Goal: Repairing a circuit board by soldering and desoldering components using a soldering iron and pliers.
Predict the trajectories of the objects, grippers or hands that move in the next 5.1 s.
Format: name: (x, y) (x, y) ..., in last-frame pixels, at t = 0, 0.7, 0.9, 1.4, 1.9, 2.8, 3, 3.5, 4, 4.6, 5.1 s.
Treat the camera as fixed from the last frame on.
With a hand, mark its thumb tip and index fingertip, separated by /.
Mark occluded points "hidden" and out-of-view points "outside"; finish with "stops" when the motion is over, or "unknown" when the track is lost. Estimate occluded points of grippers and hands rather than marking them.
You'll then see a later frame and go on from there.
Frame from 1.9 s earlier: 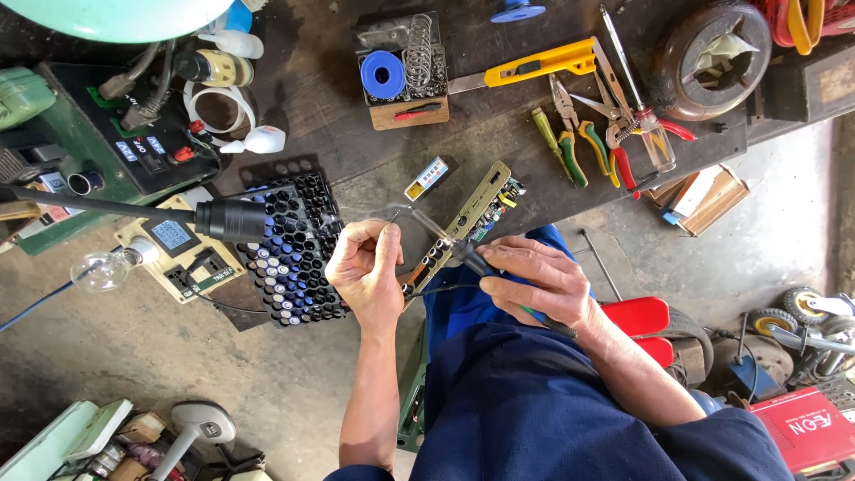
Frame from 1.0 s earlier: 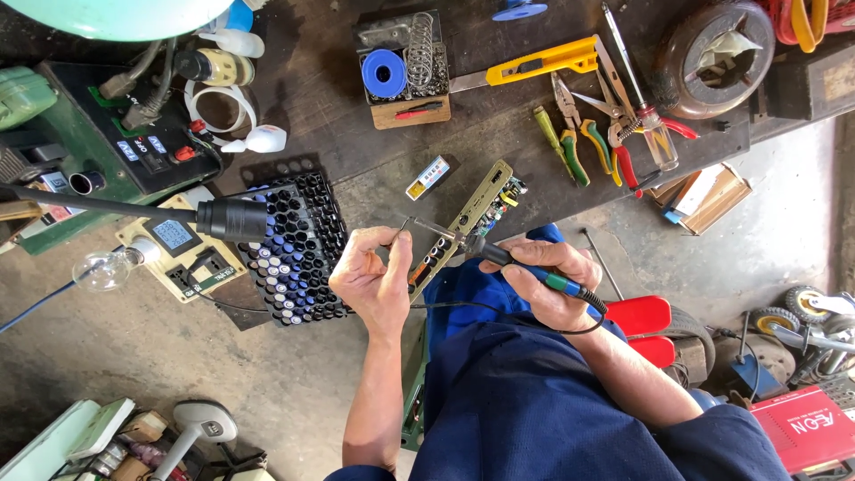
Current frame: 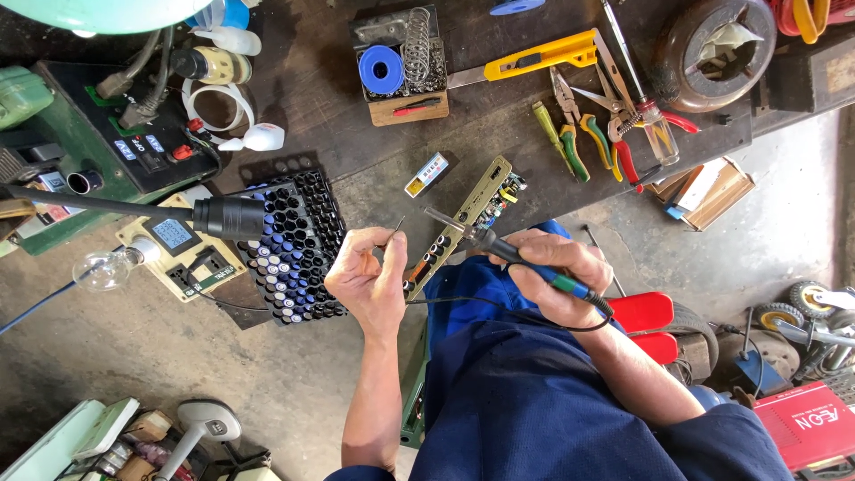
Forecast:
blue and green soldering iron: (516, 255) (483, 277) (483, 277) (483, 277) (483, 278) (544, 264) (549, 275) (579, 274) (588, 280) (573, 282) (550, 257)
thin solder wire: (395, 230) (391, 229) (390, 229) (391, 230) (391, 232) (373, 162) (374, 189) stops
green circuit board with metal faceplate: (465, 219) (465, 219) (465, 219) (465, 219) (465, 219) (465, 219) (465, 219) (477, 198) (470, 223) (480, 201) (471, 202)
left hand: (402, 233)/(400, 236) (393, 233)/(394, 237) (393, 231)/(396, 236) (396, 231)/(393, 231) (396, 232)/(392, 232) (369, 179)/(349, 164) (438, 275)/(417, 257) (428, 241)/(424, 217) (458, 286)/(445, 277) (490, 258)/(471, 236) (493, 255)/(474, 236)
right hand: (504, 270)/(515, 254) (488, 295)/(473, 302) (494, 297)/(474, 304) (504, 303)/(477, 307) (493, 299)/(477, 304) (544, 275)/(544, 270) (540, 287)/(550, 281) (579, 272)/(570, 268) (562, 275)/(576, 271) (550, 269)/(565, 268) (531, 247)/(540, 243)

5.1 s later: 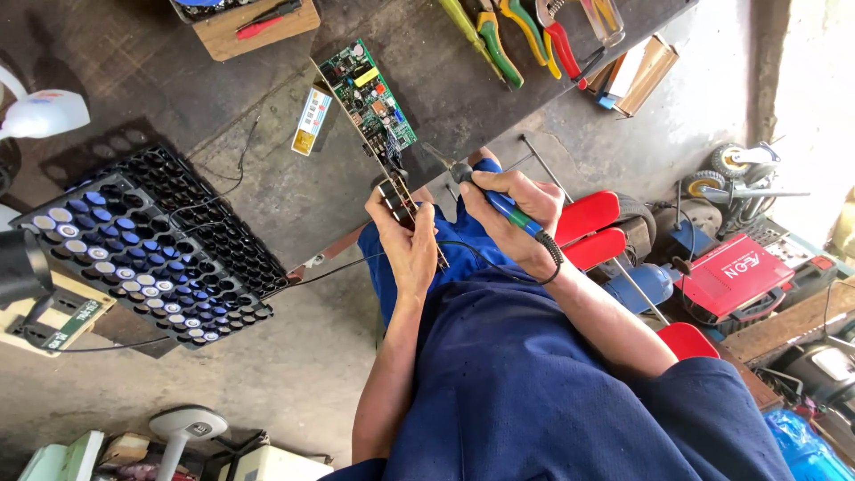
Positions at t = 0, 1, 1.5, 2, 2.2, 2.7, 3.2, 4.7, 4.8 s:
blue and green soldering iron: (490, 195) (487, 187) (483, 183) (483, 184) (480, 181) (481, 176) (504, 173) (491, 186) (486, 187)
right hand: (466, 188)/(476, 181) (457, 184)/(462, 171) (457, 181)/(459, 167) (457, 183)/(460, 167) (458, 180)/(459, 165) (458, 173)/(457, 159) (478, 169)/(483, 155) (471, 180)/(476, 169) (467, 179)/(471, 170)

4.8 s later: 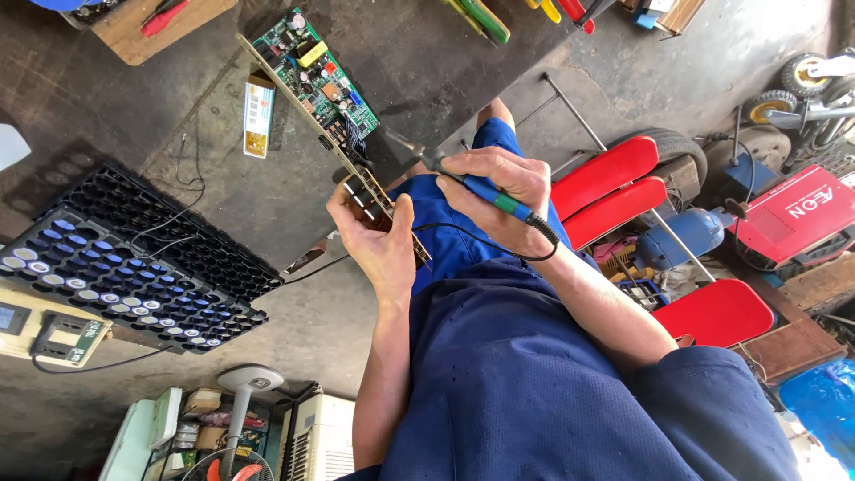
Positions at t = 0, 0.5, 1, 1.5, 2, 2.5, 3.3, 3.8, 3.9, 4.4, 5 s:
blue and green soldering iron: (468, 180) (470, 178) (471, 172) (512, 143) (514, 133) (262, 239) (121, 147) stops
green circuit board with metal faceplate: (339, 135) (339, 135) (338, 134) (328, 137) (316, 131) (312, 91) (278, 187) (254, 412) (235, 414) (234, 333) (274, 267)
yellow translucent screwdriver: outside outside outside outside outside outside outside outside outside (401, 20) (375, 312)
left hand: (403, 194)/(359, 176) (404, 194)/(360, 177) (402, 193)/(361, 176) (382, 204)/(344, 193) (347, 213)/(331, 202) (323, 219)/(297, 195) (313, 262)/(264, 254) (333, 433)/(342, 407) (325, 416)/(333, 373) (298, 344)/(271, 315) (287, 279)/(273, 237)
right hand: (440, 176)/(442, 166) (446, 179)/(450, 167) (447, 170)/(453, 160) (499, 149)/(503, 131) (512, 136)/(513, 120) (188, 245)/(145, 239) (300, 87)/(230, 45) (427, 33)/outside (433, 25)/outside (448, 41)/(448, 20) (359, 270)/(354, 271)

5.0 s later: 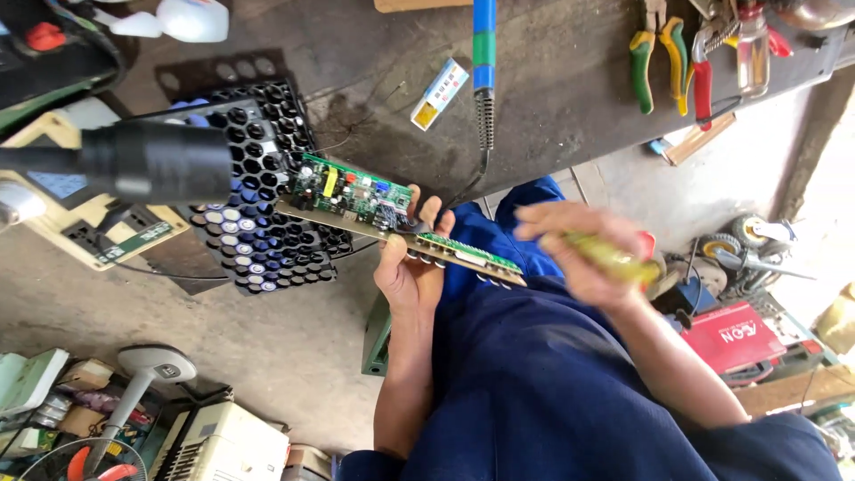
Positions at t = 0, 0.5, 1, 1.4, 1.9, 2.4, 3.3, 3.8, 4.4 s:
green circuit board with metal faceplate: (387, 220) (382, 212) (380, 216) (395, 269) (392, 272) (387, 272) (388, 279) (385, 289) (386, 287)
yellow translucent screwdriver: (608, 257) (482, 194) (496, 198) (548, 291) (514, 295) (496, 279) (494, 294) (489, 317) (491, 317)
left hand: (401, 234)/(393, 195) (400, 213)/(388, 192) (394, 226)/(390, 204) (373, 285)/(401, 235) (377, 280)/(385, 277) (378, 273)/(399, 255) (383, 280)/(397, 264) (392, 294)/(388, 271) (419, 300)/(384, 265)
right hand: (533, 235)/(534, 232) (435, 190)/(446, 185) (434, 189)/(441, 181) (466, 267)/(477, 268) (427, 274)/(444, 262) (414, 262)/(428, 256) (432, 271)/(451, 260) (428, 287)/(448, 281) (419, 288)/(441, 287)

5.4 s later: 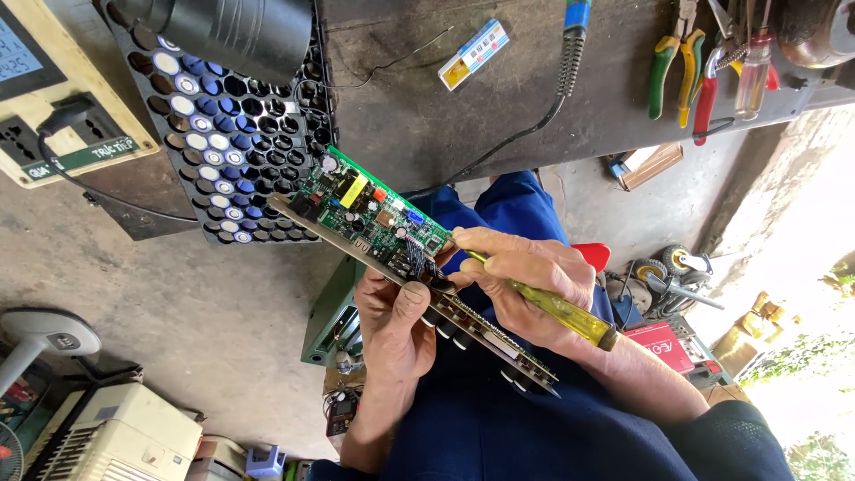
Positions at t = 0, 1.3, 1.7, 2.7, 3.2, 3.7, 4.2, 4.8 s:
green circuit board with metal faceplate: (406, 259) (403, 261) (399, 259) (386, 262) (390, 253) (398, 257) stops
yellow translucent screwdriver: (556, 307) (462, 213) (441, 222) (484, 216) (471, 194) (436, 200) (476, 192) (437, 194)
left hand: (425, 269)/(428, 254) (408, 282)/(394, 261) (415, 271)/(384, 240) (378, 283)/(400, 247) (381, 255)/(400, 245) (441, 290)/(416, 238) (427, 285)/(415, 242) (438, 301)/(400, 242)
right hand: (454, 262)/(471, 257) (433, 244)/(429, 253) (443, 239)/(443, 247) (467, 239)/(485, 260) (445, 232)/(444, 218) (438, 236)/(446, 246) (465, 233)/(460, 241) (442, 251)/(444, 252)

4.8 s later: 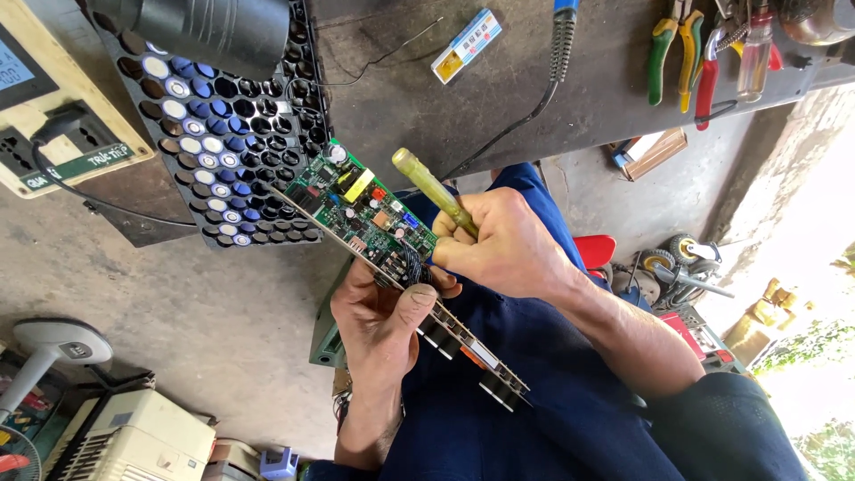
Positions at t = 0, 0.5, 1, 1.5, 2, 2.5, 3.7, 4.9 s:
blue and green soldering iron: (565, 11) (565, 11) (565, 11) (565, 11) (565, 11) (565, 11) (565, 11) (692, 191)
green circuit board with metal faceplate: (398, 261) (393, 252) (392, 251) (394, 242) (339, 232) (514, 115) (542, 76) (542, 76)
yellow translucent screwdriver: (434, 190) (460, 183) (454, 183) (466, 173) (581, 197) (659, 123) (785, 50) (785, 50)
left hand: (440, 299)/(400, 240) (403, 276)/(420, 254) (398, 278)/(415, 248) (383, 249)/(410, 227) (386, 274)/(357, 217) (505, 147)/(494, 110) (451, 100)/(453, 90) (482, 292)/(488, 275)
right hand: (442, 248)/(444, 249) (425, 254)/(413, 249) (440, 245)/(461, 249) (443, 219)/(441, 214) (537, 217)/(538, 219) (610, 142)/(613, 137) (657, 85)/(671, 83) (738, 198)/(655, 171)

